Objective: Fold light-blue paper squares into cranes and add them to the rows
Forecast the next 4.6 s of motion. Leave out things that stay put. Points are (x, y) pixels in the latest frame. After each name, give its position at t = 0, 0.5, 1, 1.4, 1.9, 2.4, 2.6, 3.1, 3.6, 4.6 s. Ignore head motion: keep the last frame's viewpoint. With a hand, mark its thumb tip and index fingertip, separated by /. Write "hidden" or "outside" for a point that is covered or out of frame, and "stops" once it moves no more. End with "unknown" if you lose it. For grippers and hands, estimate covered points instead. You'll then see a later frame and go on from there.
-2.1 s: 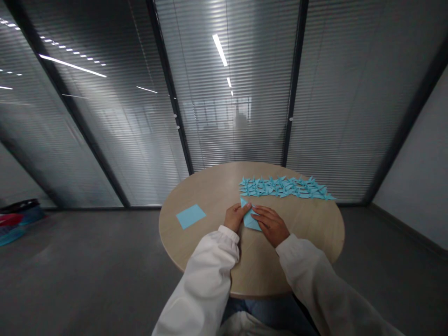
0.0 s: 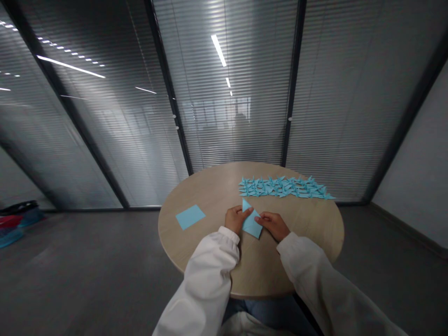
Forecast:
partly folded light-blue paper: (252, 222) (252, 222) (253, 226) (254, 226) (254, 227) (253, 229) (253, 229) (255, 231) (255, 232) (253, 235)
right hand: (256, 219)/(256, 223) (255, 220)/(255, 223) (253, 228)/(251, 227) (253, 228)/(251, 226) (253, 230)/(251, 226) (254, 231)/(252, 229) (254, 231)/(252, 228) (254, 222)/(257, 228) stops

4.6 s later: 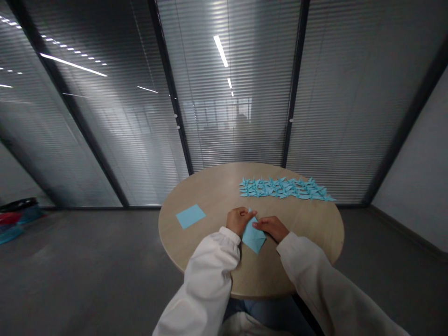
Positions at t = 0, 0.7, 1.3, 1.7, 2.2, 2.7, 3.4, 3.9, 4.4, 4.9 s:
partly folded light-blue paper: (253, 235) (254, 234) (251, 226) (252, 225) (250, 222) (257, 219) (258, 213) (258, 210) (262, 212) (254, 210)
left hand: (256, 213)/(252, 219) (256, 215)/(253, 218) (251, 210)/(248, 214) (256, 214)/(251, 211) (252, 210)/(247, 208) (252, 209)/(250, 207) (254, 213)/(251, 205) (248, 206)/(248, 207) (259, 216)/(256, 216) (256, 214)/(257, 213)
right hand: (254, 225)/(257, 231) (255, 222)/(257, 231) (255, 222)/(256, 229) (256, 221)/(257, 229) (258, 218)/(257, 226) (264, 211)/(262, 218) (267, 208)/(264, 205) (264, 213)/(264, 201) (270, 210)/(273, 197) (266, 216)/(255, 211)

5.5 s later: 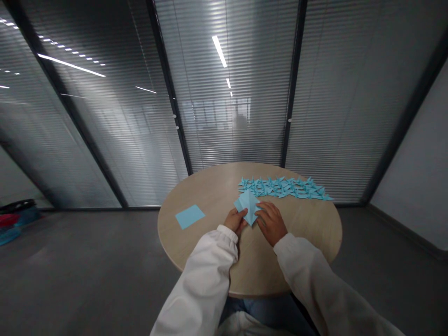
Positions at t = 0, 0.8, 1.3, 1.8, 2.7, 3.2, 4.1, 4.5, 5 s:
partly folded light-blue paper: (248, 206) (249, 205) (254, 205) (255, 205) (257, 210) stops
left hand: (250, 209)/(250, 207) (248, 207)/(249, 206) (255, 211)/(257, 209) (255, 213)/(251, 206) (256, 215)/(253, 211) (250, 207)/(250, 207) (244, 202)/(245, 202) stops
right hand: (259, 218)/(255, 216) (257, 216)/(257, 217) (260, 214)/(262, 214) (259, 215)/(265, 201) (256, 218)/(256, 211) (257, 219)/(256, 212) (256, 219)/(256, 213) (256, 220)/(255, 215) (256, 220)/(255, 218)

